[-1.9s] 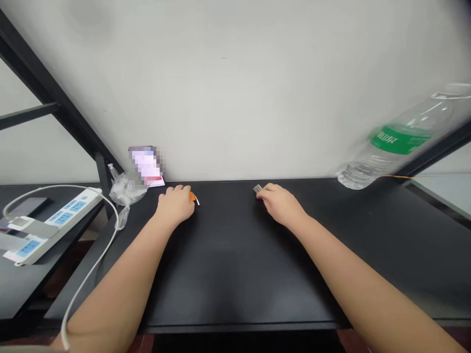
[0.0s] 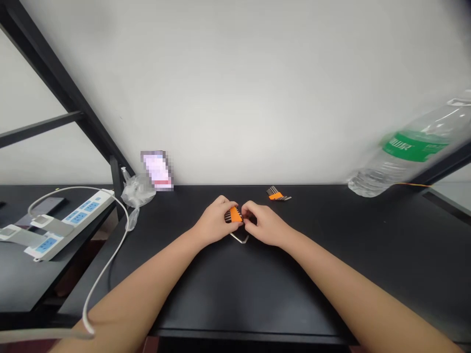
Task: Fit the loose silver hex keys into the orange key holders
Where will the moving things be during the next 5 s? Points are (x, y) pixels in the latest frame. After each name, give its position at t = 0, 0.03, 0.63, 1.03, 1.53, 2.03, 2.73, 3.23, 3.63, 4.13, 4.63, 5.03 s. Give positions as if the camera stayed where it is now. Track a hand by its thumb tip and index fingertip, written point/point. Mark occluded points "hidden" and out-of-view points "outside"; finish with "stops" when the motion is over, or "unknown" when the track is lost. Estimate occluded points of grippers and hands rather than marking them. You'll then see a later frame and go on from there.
orange hex key holder: (235, 215) (235, 215) (227, 210) (225, 208) (224, 207) (233, 213) (237, 217) (231, 218) (224, 215) (231, 215) (234, 216) (242, 224)
large silver hex key: (240, 239) (240, 239) (240, 239) (230, 227) (237, 223) (243, 221) (243, 221) (243, 221) (243, 221) (243, 221) (243, 221) hidden
left hand: (238, 224)/(241, 210) (238, 224)/(241, 210) (231, 218)/(232, 205) (230, 215)/(229, 204) (230, 213)/(228, 202) (236, 221)/(237, 205) (239, 225)/(243, 207) (233, 227)/(239, 211) (226, 222)/(233, 209) (233, 224)/(238, 208) (236, 225)/(241, 206) (242, 234)/(242, 219)
right hand: (247, 223)/(245, 221) (247, 223)/(244, 220) (260, 218)/(258, 217) (242, 242)/(237, 244) (249, 224)/(247, 220) (256, 222)/(246, 216) (247, 220)/(244, 223) (255, 224)/(258, 230) (255, 226)/(260, 231) (254, 222)/(249, 219) (253, 221)/(245, 214) (242, 222)/(244, 226)

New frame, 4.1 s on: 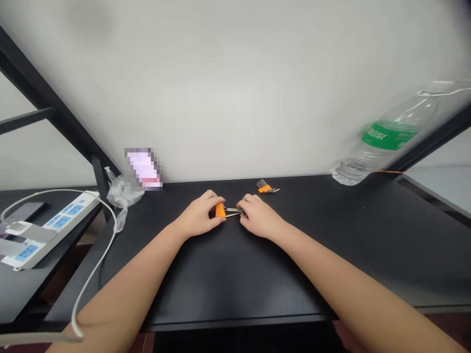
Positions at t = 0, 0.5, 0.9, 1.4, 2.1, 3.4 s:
orange hex key holder: (220, 210) (223, 210) (230, 218) (223, 216) (211, 206) (209, 200)
left hand: (222, 219)/(227, 203) (226, 220)/(230, 201) (231, 228)/(231, 214) (224, 224)/(230, 210) (216, 211)/(214, 197) (225, 217)/(224, 218)
right hand: (244, 216)/(239, 213) (242, 215)/(234, 208) (230, 217)/(233, 220) (236, 212)/(242, 216) (237, 213)/(244, 221) (240, 216)/(236, 209)

